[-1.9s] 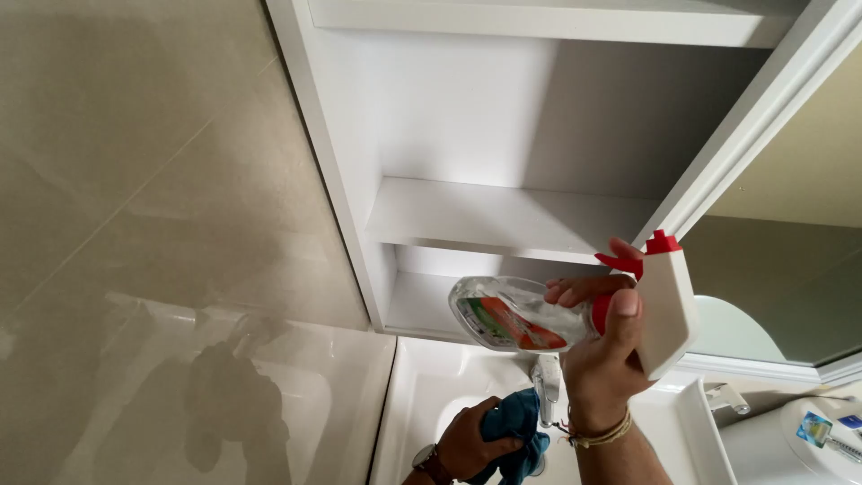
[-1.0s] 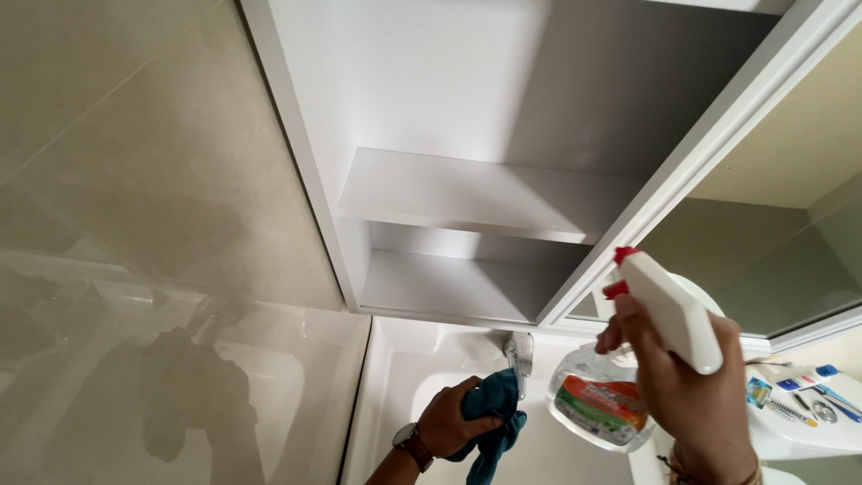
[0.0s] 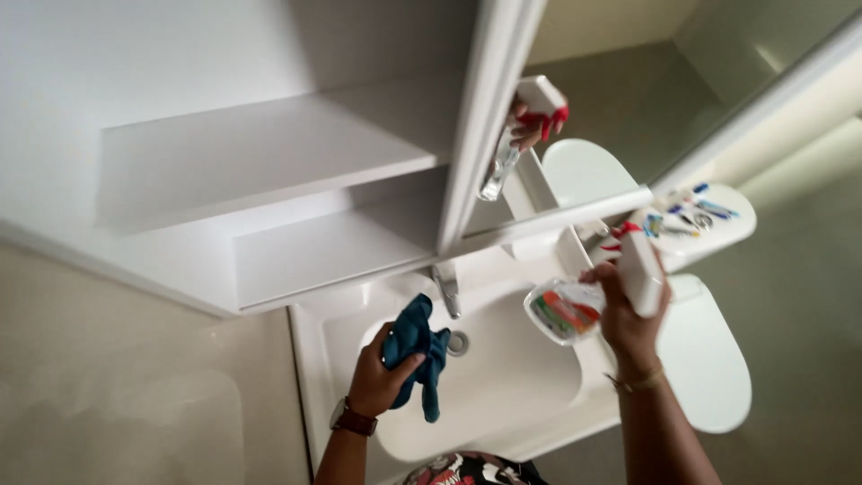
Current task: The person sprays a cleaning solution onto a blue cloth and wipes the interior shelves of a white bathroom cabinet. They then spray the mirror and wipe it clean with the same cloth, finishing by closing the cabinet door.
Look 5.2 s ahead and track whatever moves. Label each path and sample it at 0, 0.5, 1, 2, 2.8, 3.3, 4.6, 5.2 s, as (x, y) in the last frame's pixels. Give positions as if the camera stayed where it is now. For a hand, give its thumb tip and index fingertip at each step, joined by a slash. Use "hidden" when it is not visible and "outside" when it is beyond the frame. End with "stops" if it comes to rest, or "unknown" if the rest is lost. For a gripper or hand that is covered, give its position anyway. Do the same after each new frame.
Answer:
clear spray bottle with white and red trigger: (593, 296) (582, 288) (578, 289) (552, 347) stops
blue cloth: (416, 350) (414, 346) (413, 345) (351, 75) outside outside outside (307, 27)
left hand: (422, 353)/(413, 330) (420, 352)/(410, 327) (420, 350)/(411, 324) (391, 322)/(349, 282) (391, 319)/(361, 291) stops
right hand: (602, 262)/(621, 234) (583, 263)/(592, 257) (563, 284)/(596, 270) (442, 145)/(360, 86) outside (74, 37)/outside outside (321, 51)/(296, 32)

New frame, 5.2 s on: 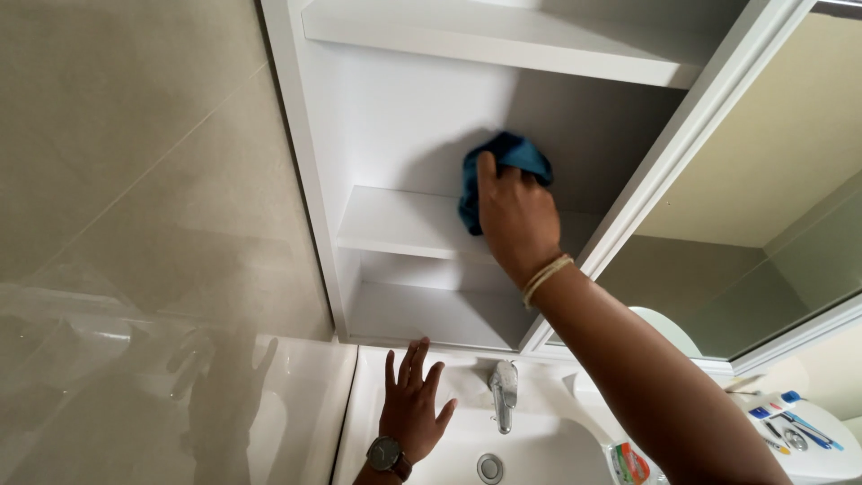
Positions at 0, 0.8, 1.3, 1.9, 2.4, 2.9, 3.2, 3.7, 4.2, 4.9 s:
blue cloth: (501, 168) (596, 158) (514, 95) (369, 156) (365, 103) (339, 118) (370, 202) (529, 212) (549, 236) (372, 213)
right hand: (503, 183)/(493, 170) (573, 170)/(583, 139) (516, 104)/(512, 68) (394, 173)/(373, 167) (367, 66)/(371, 74) (335, 79)/(343, 85) (389, 237)/(363, 175) (535, 229)/(534, 226) (576, 242)/(580, 262) (384, 215)/(375, 191)

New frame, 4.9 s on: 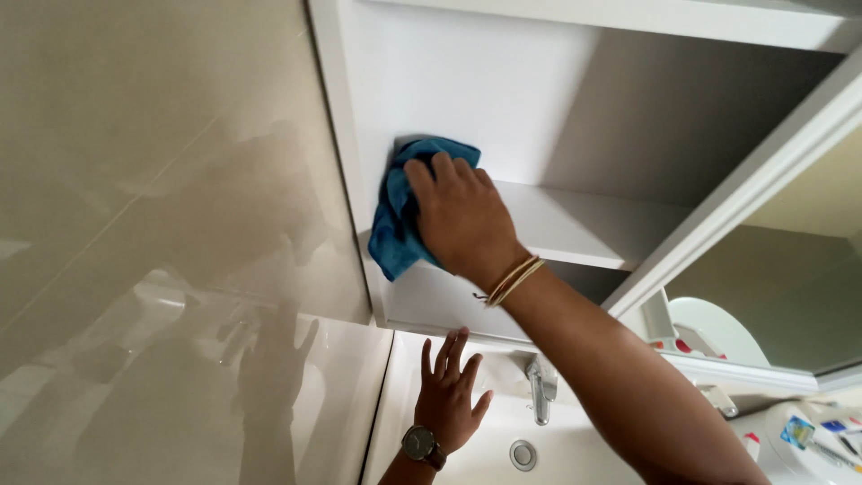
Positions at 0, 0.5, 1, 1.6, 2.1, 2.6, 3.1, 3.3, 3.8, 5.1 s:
clear spray bottle with white and red trigger: (752, 447) (752, 447) (752, 447) (752, 447) (752, 447) (752, 447) (752, 447) (752, 447) (704, 475) (504, 388)
blue cloth: (411, 195) (712, 73) (444, 33) (604, 28) (396, 82) (500, 204) (529, 371) (502, 395) (510, 431) (469, 437)
left hand: (493, 392)/(480, 358) (492, 390)/(479, 357) (493, 389)/(482, 359) (495, 391)/(482, 357) (495, 389)/(482, 354) (494, 391)/(483, 359) (461, 410)/(478, 354) (500, 406)/(499, 379) (512, 445)/(508, 438) (480, 452)/(460, 450)
right hand: (423, 198)/(415, 171) (786, 47)/(764, 74) outside/(454, 41) (668, 0)/(598, 13) (375, 126)/(400, 63) (520, 255)/(493, 225) (542, 420)/(515, 389) (501, 459)/(525, 401) (680, 453)/(750, 457) (516, 392)/(509, 374)

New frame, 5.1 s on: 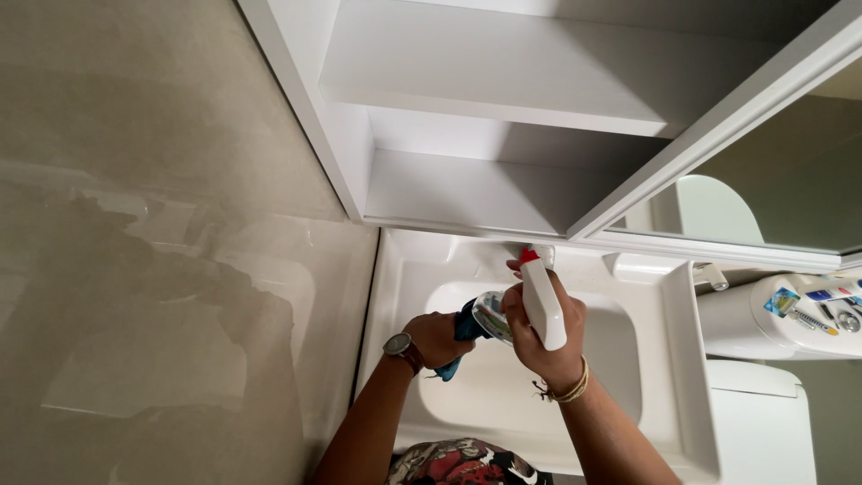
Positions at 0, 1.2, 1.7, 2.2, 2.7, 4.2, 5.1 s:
clear spray bottle with white and red trigger: (512, 313) (540, 336) (525, 329) (529, 329) (531, 326) (555, 306) (548, 317)
blue cloth: (465, 330) (479, 325) (479, 326) (479, 326) (479, 327) (491, 383) (486, 370)
left hand: (476, 343)/(456, 342) (472, 346)/(452, 346) (472, 347)/(450, 346) (473, 347)/(451, 346) (475, 350)/(453, 347) (519, 367)/(522, 324) (518, 387)/(510, 341)
right hand: (517, 291)/(510, 273) (539, 304)/(532, 306) (529, 314)/(545, 301) (535, 303)/(526, 318) (523, 308)/(527, 299) (588, 267)/(544, 283) (547, 266)/(530, 314)

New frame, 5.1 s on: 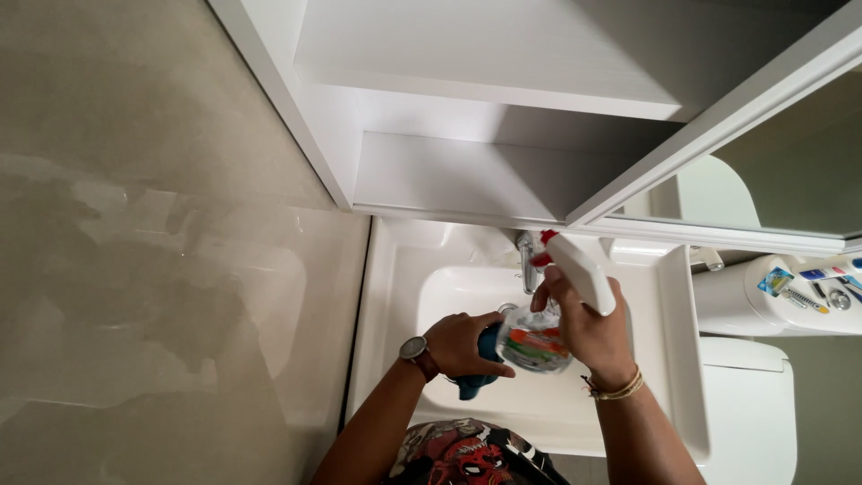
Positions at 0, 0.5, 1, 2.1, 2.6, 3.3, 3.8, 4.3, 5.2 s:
clear spray bottle with white and red trigger: (550, 321) (510, 320) (475, 284) (476, 282) (500, 301) (683, 339) (690, 327) (693, 327) (684, 329)
blue cloth: (481, 357) (458, 375) (484, 349) (484, 352) (461, 375) (490, 331) (506, 325) (504, 320) (523, 168)
left hand: (513, 374)/(506, 327) (500, 369)/(488, 328) (500, 373)/(491, 329) (501, 372)/(489, 333) (494, 371)/(483, 336) (500, 345)/(490, 308) (509, 342)/(504, 296) (505, 340)/(503, 293) (457, 266)/(419, 222)
right hand: (545, 254)/(527, 303) (506, 278)/(497, 312) (512, 249)/(477, 229) (547, 244)/(502, 233) (480, 264)/(476, 295) (696, 312)/(709, 296) (685, 298)/(717, 296) (646, 313)/(732, 329) (502, 201)/(525, 163)

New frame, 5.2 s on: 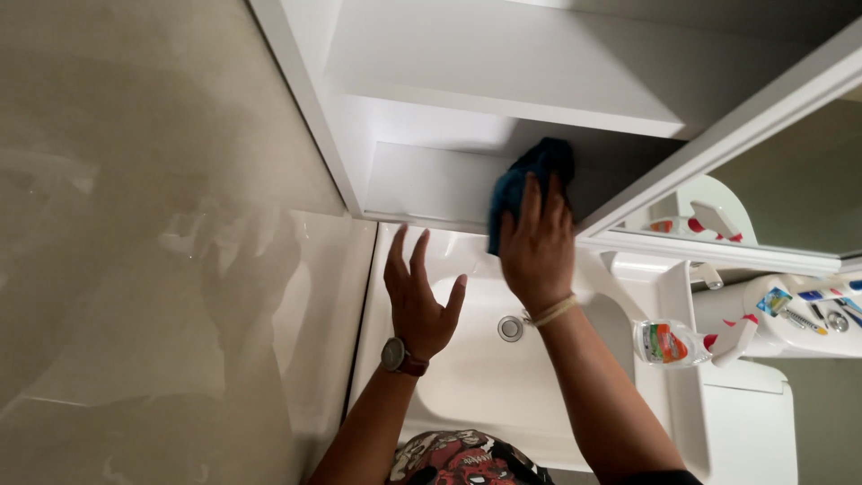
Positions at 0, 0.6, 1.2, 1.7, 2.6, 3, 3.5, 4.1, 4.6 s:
blue cloth: (528, 182) (470, 196) (507, 133) (503, 139) (416, 126) (385, 154) (357, 136) (406, 162) (586, 173)
left hand: (462, 275)/(427, 230) (434, 276)/(401, 229) (448, 280)/(416, 229) (445, 279)/(414, 227) (446, 280)/(414, 232) (444, 281)/(422, 235) (446, 283)/(430, 259) (443, 285)/(425, 245) (438, 282)/(423, 240)
right hand: (507, 213)/(531, 177) (467, 226)/(461, 198) (499, 115)/(576, 103) (502, 157)/(520, 135) (404, 115)/(368, 83) (388, 187)/(381, 164) (359, 128)/(370, 87) (436, 118)/(431, 130) (642, 173)/(634, 163)

